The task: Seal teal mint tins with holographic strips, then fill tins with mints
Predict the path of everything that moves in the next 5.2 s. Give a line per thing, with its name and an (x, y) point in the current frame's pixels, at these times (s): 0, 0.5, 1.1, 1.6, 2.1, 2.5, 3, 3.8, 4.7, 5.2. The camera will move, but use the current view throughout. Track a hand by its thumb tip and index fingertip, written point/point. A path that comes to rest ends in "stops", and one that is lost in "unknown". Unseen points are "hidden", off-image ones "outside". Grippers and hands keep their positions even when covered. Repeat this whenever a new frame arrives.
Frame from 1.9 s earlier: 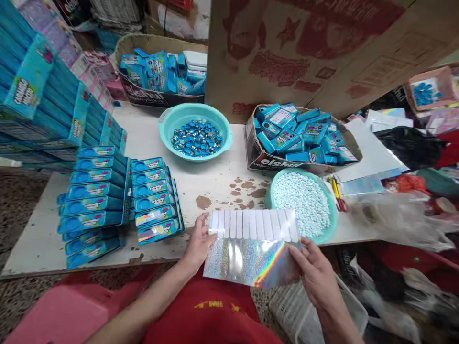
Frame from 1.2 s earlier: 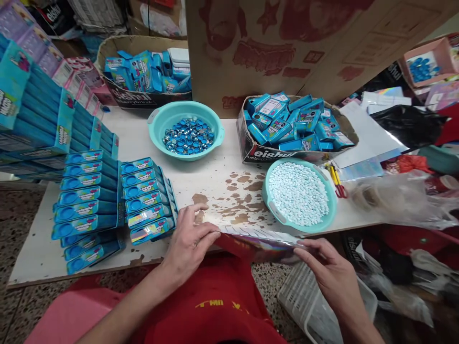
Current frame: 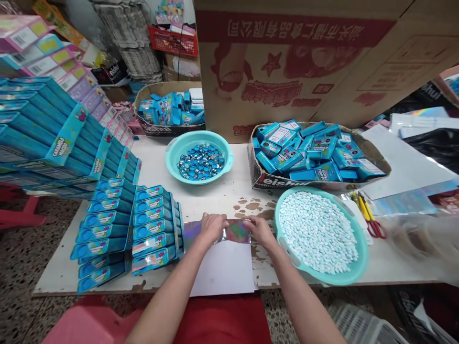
holographic sticker sheet: (219, 256) (223, 251) (222, 249) (220, 239) (222, 273) (251, 332) outside (215, 301) (227, 261) (228, 263)
left hand: (227, 223)/(226, 228) (241, 217)/(241, 223) (240, 214)/(241, 220) (232, 202)/(233, 207) (211, 227)/(208, 201) (201, 292)/(200, 291) outside (176, 290)/(179, 280) (238, 241)/(242, 243) (238, 243)/(239, 243)
right hand: (243, 221)/(240, 223) (249, 218)/(249, 209) (247, 233)/(245, 222) (240, 227)/(241, 226) (238, 238)/(236, 239) (315, 338)/(323, 336) (212, 338)/(218, 328) (250, 274)/(256, 275) (243, 239)/(244, 240) (243, 238)/(245, 241)

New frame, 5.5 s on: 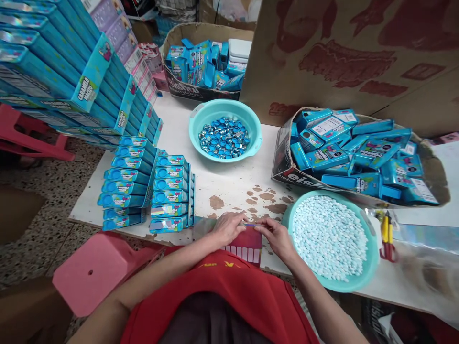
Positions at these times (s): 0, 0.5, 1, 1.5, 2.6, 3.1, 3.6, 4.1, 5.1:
holographic sticker sheet: (237, 241) (236, 241) (236, 241) (251, 288) (206, 299) (216, 272) (221, 256) (221, 256) (221, 245)
tray of six teal mint tins: (169, 192) (169, 192) (169, 192) (169, 192) (169, 192) (169, 192) (169, 192) (184, 185) (188, 181)
left hand: (244, 226)/(248, 222) (241, 227)/(243, 225) (242, 222)/(245, 219) (225, 273)/(232, 272) (198, 299)/(202, 295) (185, 259)/(191, 259) (159, 231)/(168, 230) (180, 200)/(192, 198) (243, 233)/(243, 236)
right hand: (255, 224)/(255, 225) (255, 221)/(255, 226) (253, 252)/(249, 250) (274, 328)/(273, 299) (224, 300)/(225, 299) (245, 260)/(243, 260) (238, 207)/(237, 205) (202, 183)/(191, 191) (256, 241)/(248, 230)

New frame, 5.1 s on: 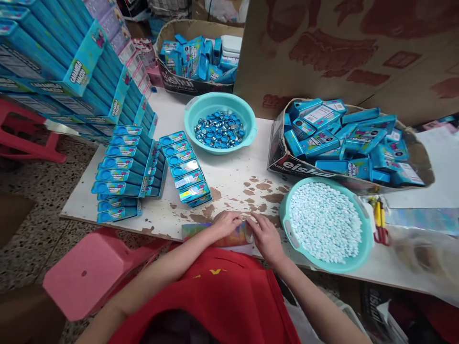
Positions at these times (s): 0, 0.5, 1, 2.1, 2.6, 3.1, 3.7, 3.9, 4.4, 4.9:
holographic sticker sheet: (219, 236) (219, 234) (220, 237) (204, 234) (212, 236) (218, 233) (207, 235) (207, 235) (207, 235) (214, 234)
holographic sealing strip: hidden (250, 233) (237, 215) (186, 181) stops
holographic sealing strip: hidden hidden hidden hidden hidden (245, 229) (180, 179) (169, 162) (179, 169) (183, 171)
left hand: (240, 221)/(241, 225) (238, 216)/(240, 220) (234, 217)/(236, 224) (178, 190)/(175, 181) (234, 220)/(235, 224) (234, 214)/(236, 220) (173, 183)/(180, 183) (156, 165)/(162, 164) (170, 172)/(168, 163) (223, 221)/(223, 219)
right hand: (254, 228)/(246, 218) (256, 231)/(256, 235) (239, 209)/(244, 213) (187, 165)/(196, 157) (242, 225)/(237, 215) (248, 228)/(248, 230) (189, 176)/(192, 178) (174, 158)/(178, 160) (176, 155)/(190, 147) (237, 207)/(236, 204)

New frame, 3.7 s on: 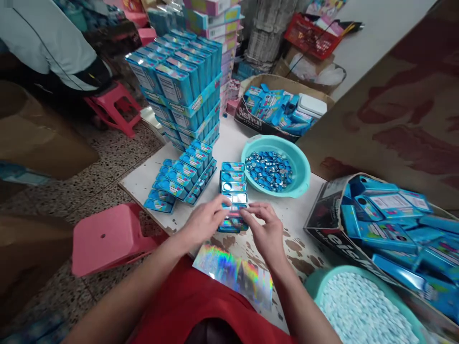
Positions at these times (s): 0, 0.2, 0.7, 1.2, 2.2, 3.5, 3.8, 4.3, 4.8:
holographic sticker sheet: (234, 274) (234, 274) (234, 274) (233, 271) (231, 270) (231, 265) (231, 265) (229, 269) (230, 269)
holographic sealing strip: (235, 209) (228, 187) (231, 194) (234, 198) stops
left hand: (229, 211)/(233, 211) (217, 185)/(221, 186) (224, 194)/(221, 183) (247, 263)/(246, 259) (248, 257)/(248, 262) (219, 177)/(220, 173) (219, 191)/(219, 185) (241, 257)/(240, 260) (240, 255)/(239, 261)
right hand: (245, 211)/(245, 213) (235, 185)/(235, 188) (234, 182)/(246, 178) (267, 257)/(265, 251) (256, 281)/(252, 278) (236, 174)/(243, 172) (244, 176)/(252, 174) (247, 267)/(248, 257) (250, 272)/(249, 259)

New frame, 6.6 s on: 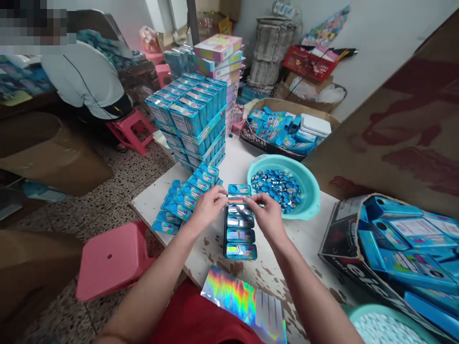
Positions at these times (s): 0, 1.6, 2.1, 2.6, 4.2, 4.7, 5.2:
tray of six teal mint tins: (240, 222) (240, 228) (201, 217) (229, 170) (223, 160) (229, 161) (229, 161)
right hand: (247, 197)/(249, 203) (248, 227)/(239, 220) unknown

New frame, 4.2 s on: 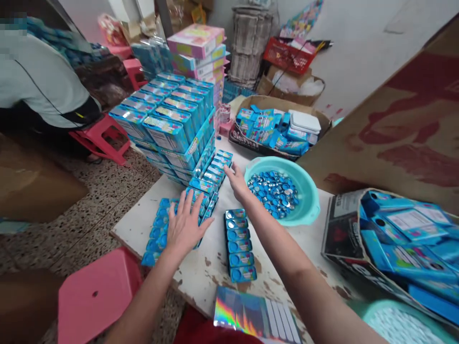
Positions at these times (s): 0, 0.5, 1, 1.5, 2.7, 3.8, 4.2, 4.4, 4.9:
holographic sticker sheet: (257, 316) (264, 335) (256, 329) (256, 326) (257, 341) (257, 341) (258, 334) (260, 335) (253, 332)
holographic sealing strip: hidden hidden hidden (280, 332) (249, 291) (245, 270) stops
left hand: (210, 214)/(202, 192) (250, 308)/(249, 294) (259, 302)/(259, 308) (264, 297)/(267, 300) (250, 299)/(244, 291) (239, 280)/(234, 266) (246, 305)/(233, 283) (251, 313)/(246, 303) (254, 298)/(255, 308)
right hand: (232, 174)/(234, 166) (269, 313)/(266, 300) (274, 325)/(262, 302) (289, 330)/(288, 334) (254, 292)/(257, 292) (250, 270)/(258, 264) (265, 276)/(264, 269) (268, 312)/(267, 305) (266, 323)/(254, 305)

